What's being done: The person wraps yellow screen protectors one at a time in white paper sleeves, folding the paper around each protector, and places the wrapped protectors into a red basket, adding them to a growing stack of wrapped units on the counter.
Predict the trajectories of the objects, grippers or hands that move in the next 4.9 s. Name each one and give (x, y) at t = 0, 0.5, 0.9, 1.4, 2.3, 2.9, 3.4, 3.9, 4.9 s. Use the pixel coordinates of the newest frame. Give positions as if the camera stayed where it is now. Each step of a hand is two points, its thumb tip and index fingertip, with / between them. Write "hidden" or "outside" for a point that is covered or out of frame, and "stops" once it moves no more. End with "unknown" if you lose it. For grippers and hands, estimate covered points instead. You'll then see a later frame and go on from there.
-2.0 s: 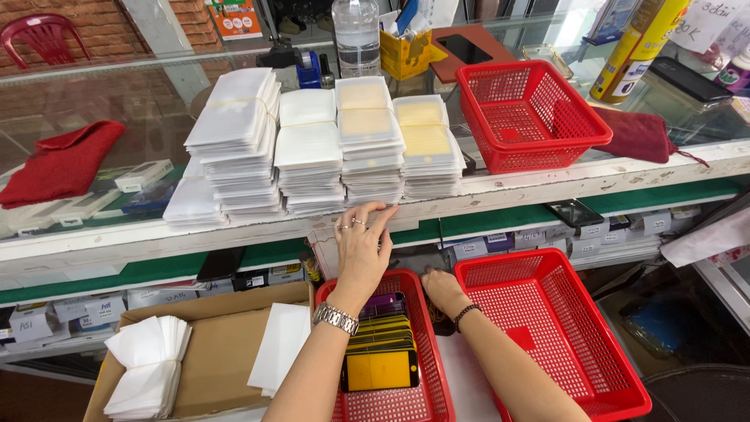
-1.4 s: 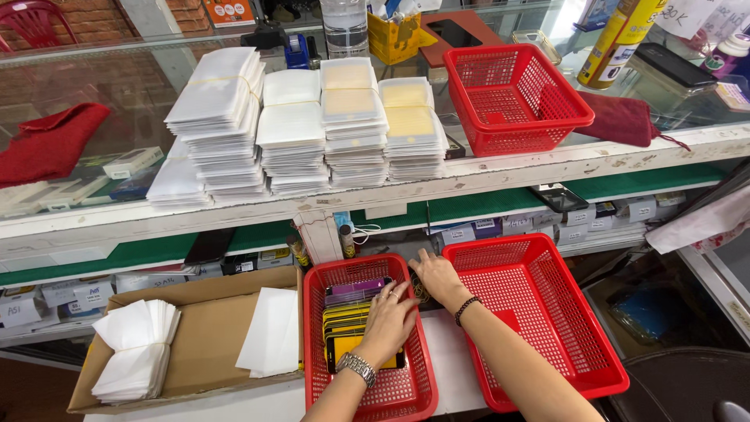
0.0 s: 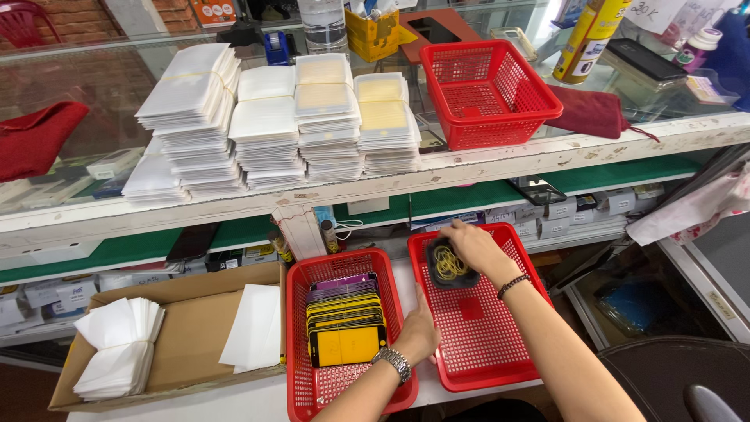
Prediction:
large red plastic basket: (480, 307) (484, 305) (473, 304) (464, 309) stops
black tray of rubber bands: (451, 264) (438, 278) (424, 279) (406, 288) stops
stack of yellow screen protectors: (348, 345) (348, 345) (348, 345) (348, 345) (326, 361) (297, 315) (309, 321) (302, 330) (221, 386)
left hand: (434, 335)/(411, 285) (425, 326)/(407, 276) (418, 332)/(395, 287) (295, 298)/(288, 284) (322, 325)/(318, 307) (316, 327)/(331, 318) (327, 343)/(336, 322) (319, 323)/(347, 324) (221, 289)/(221, 293)
right hand: (453, 241)/(439, 230) (432, 287)/(462, 250) (418, 299)/(445, 253) (349, 268)/(357, 273) (326, 366)/(325, 336) (312, 304)/(312, 289) (325, 310)/(325, 312) (399, 273)/(406, 268) (318, 306)/(324, 300)

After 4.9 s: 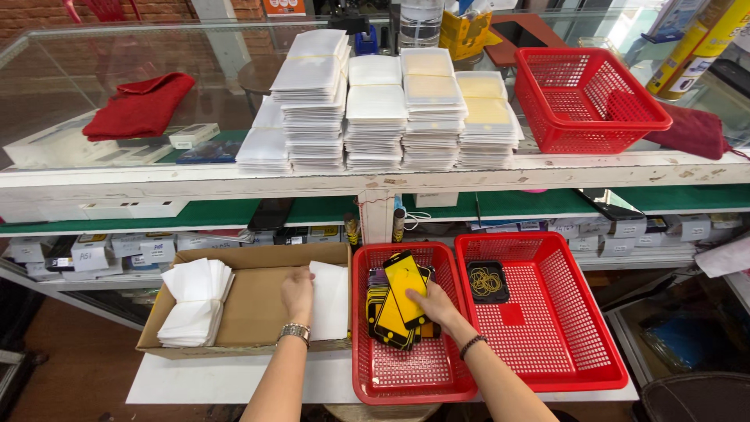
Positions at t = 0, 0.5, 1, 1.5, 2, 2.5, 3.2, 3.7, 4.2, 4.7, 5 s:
yellow screen protector: (407, 288) (399, 282) (430, 229) (454, 230) (459, 291) (521, 329) (525, 324) stops
white paper sleeve: (329, 300) (322, 293) (361, 262) (406, 285) (460, 289) (523, 329) (529, 325) stops
yellow screen protector: hidden hidden hidden hidden hidden (392, 343) (402, 331) (437, 204) (437, 216) (422, 241) (443, 259)
white paper sleeve: hidden hidden hidden hidden hidden (335, 300) (317, 294) (373, 275) (393, 288) (405, 280) (444, 259)
left hand: (313, 258)/(307, 263) (320, 281)/(310, 275) (365, 259)/(366, 259) (403, 269)/(408, 270) (445, 256)/(449, 256) (337, 282)/(312, 268) (316, 270)/(304, 275) (378, 264)/(383, 264) (394, 269)/(399, 276) (406, 254)/(412, 261) (423, 231)/(422, 224)
right hand: (403, 287)/(404, 282) (402, 288)/(423, 263) (442, 234)/(443, 232) (462, 233)/(470, 223) (456, 270)/(454, 232) (532, 307)/(535, 286) (404, 312)/(421, 314) (458, 206)/(461, 189) (455, 212)/(459, 198) (437, 225)/(436, 191) (455, 252)/(467, 206)

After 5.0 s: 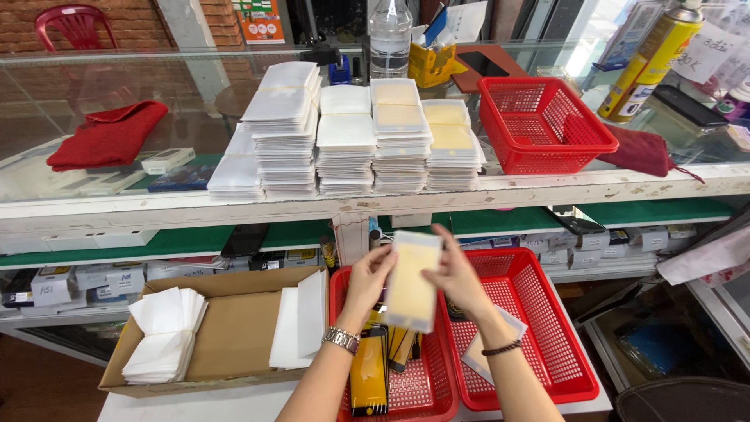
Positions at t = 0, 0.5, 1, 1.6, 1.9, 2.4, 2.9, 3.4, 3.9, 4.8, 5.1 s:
yellow screen protector: (412, 282) (425, 299) (501, 344) (497, 348) (497, 348) (497, 348) (497, 348) (497, 348) hidden hidden hidden
white paper sleeve: (412, 282) (426, 299) (501, 345) (497, 348) (497, 348) (497, 348) (497, 348) (497, 348) hidden hidden hidden
yellow screen protector: hidden hidden (370, 367) (363, 365) (391, 353) (414, 232) (406, 256) (417, 311) (492, 350) stops
white paper sleeve: hidden hidden (307, 317) (290, 326) (263, 318) (337, 311) (364, 323) (418, 310) (491, 350) stops
yellow screen protector: hidden hidden hidden hidden hidden hidden hidden hidden (371, 367) (407, 247) (413, 237)
white paper sleeve: hidden hidden hidden hidden hidden hidden hidden hidden (298, 319) (316, 303) (350, 315)
left hand: (393, 255)/(393, 248) (428, 277)/(431, 277) (316, 284)/(291, 272) (294, 295)/(283, 304) (265, 282)/(265, 290) (350, 288)/(355, 285) (368, 291)/(378, 293) (416, 269)/(420, 271) (310, 294)/(279, 289) (322, 279)/(327, 276) (359, 295)/(363, 292)
right hand: (424, 275)/(435, 229) (442, 284)/(445, 249) (517, 321)/(513, 313) (359, 359)/(392, 343) (393, 335)/(410, 325) (437, 233)/(446, 226) (427, 248)/(435, 238) (426, 299)/(427, 258) (492, 317)/(500, 291) (431, 243)/(445, 230) (441, 231)/(457, 220)

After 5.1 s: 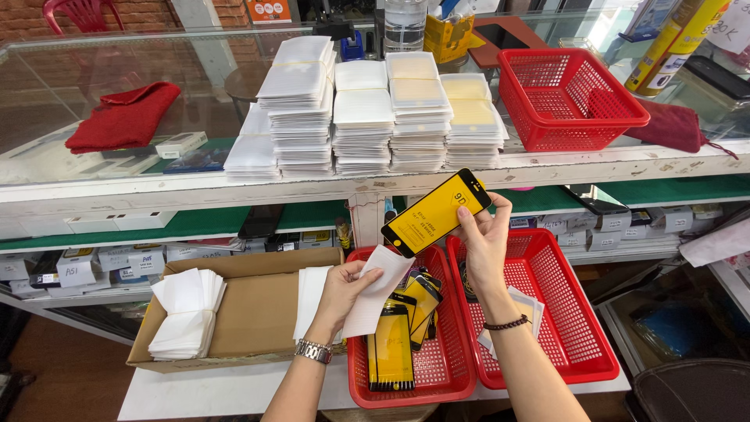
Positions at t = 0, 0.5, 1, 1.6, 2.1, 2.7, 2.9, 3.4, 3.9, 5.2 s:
yellow screen protector: (436, 213) (427, 237) (440, 257) (519, 331) (516, 327) (516, 327) (516, 327) (516, 327) hidden hidden
white paper sleeve: (374, 291) (390, 299) (410, 307) (519, 331) (516, 327) (516, 327) (516, 327) (516, 327) hidden hidden
yellow screen protector: hidden hidden hidden (391, 343) (391, 343) (442, 217) (437, 229) (406, 274) (518, 308) (517, 323)
white paper sleeve: hidden hidden hidden (328, 302) (308, 293) (361, 288) (375, 291) (390, 305) (519, 308) (517, 323)
yellow screen protector: hidden hidden hidden hidden hidden hidden hidden hidden (387, 346) (422, 218)
white paper sleeve: hidden hidden hidden hidden hidden hidden hidden hidden (326, 307) (364, 295)
left hand: (379, 272)/(383, 269) (388, 275)/(397, 277) (422, 276)/(422, 284) (330, 270)/(302, 262) (306, 265)/(297, 270) (370, 272)/(374, 269) (386, 278)/(389, 272) (395, 278)/(400, 287) (326, 259)/(297, 254) (376, 277)/(379, 274)
right hand: (464, 207)/(481, 196) (447, 226)/(453, 200) (454, 246)/(460, 220) (535, 309)/(533, 275) (388, 341)/(384, 284) (474, 209)/(487, 197) (467, 215)/(479, 202) (425, 241)/(423, 228) (527, 284)/(529, 260) (454, 210)/(462, 202)

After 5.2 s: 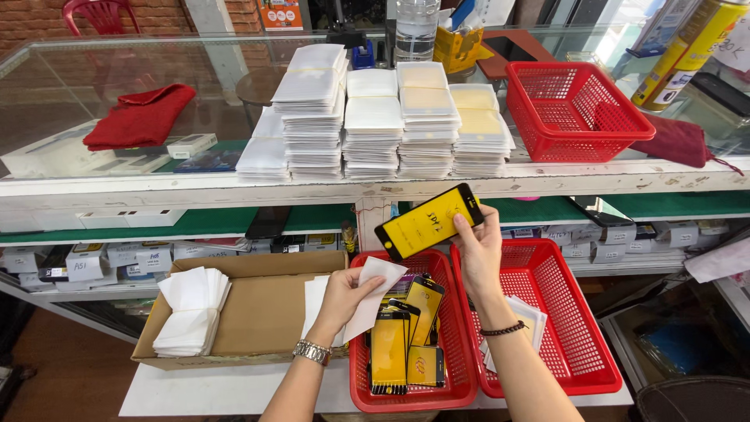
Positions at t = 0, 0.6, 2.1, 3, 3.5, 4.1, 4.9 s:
yellow screen protector: (429, 223) (406, 267) (514, 332) (514, 332) hidden hidden hidden
white paper sleeve: (369, 298) (386, 310) (514, 332) (514, 332) hidden hidden hidden
yellow screen protector: hidden hidden (412, 264) (402, 298) (508, 337) stops
white paper sleeve: hidden hidden (331, 287) (402, 296) (508, 337) stops
yellow screen protector: hidden hidden hidden hidden (393, 346) (391, 328) (425, 219)
white paper sleeve: hidden hidden hidden hidden (326, 307) (325, 306) (337, 284)
left hand: (381, 280)/(385, 277) (393, 276)/(398, 284) (337, 269)/(339, 268) (400, 256)/(403, 256) (329, 290)/(303, 287) (320, 275)/(305, 274) (340, 262)/(347, 264)
right hand: (461, 216)/(468, 208) (424, 247)/(423, 222) (425, 251)/(432, 237) (413, 278)/(413, 244) (512, 321)/(521, 291) (391, 322)/(398, 283) (456, 211)/(457, 206)

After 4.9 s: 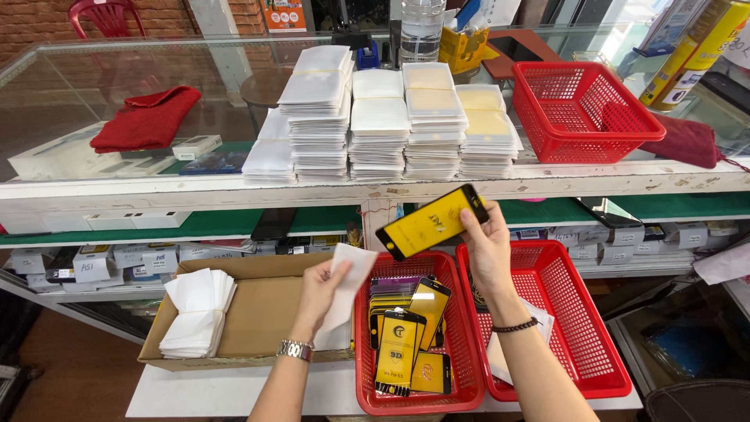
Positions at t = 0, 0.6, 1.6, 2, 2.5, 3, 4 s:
yellow screen protector: (432, 222) (427, 245) (516, 341) (519, 337) (519, 337) (519, 337) hidden
white paper sleeve: (343, 287) (385, 314) (516, 341) (519, 337) (519, 337) (519, 337) hidden
yellow screen protector: (397, 348) (397, 348) (397, 348) (397, 336) (438, 222) (407, 276) (522, 344)
white paper sleeve: hidden hidden (336, 310) (317, 293) (366, 290) (392, 305) (522, 344)
left hand: (346, 265)/(353, 267) (392, 283)/(400, 289) (337, 296)/(317, 287) (316, 267)/(315, 272) (372, 280)/(373, 279) (392, 278)/(399, 281) (331, 287)/(318, 287)
right hand: (464, 214)/(465, 208) (447, 225)/(453, 201) (511, 304)/(521, 280) (398, 336)/(406, 296) (468, 216)/(475, 208) (425, 249)/(425, 233) (401, 337)/(405, 289)

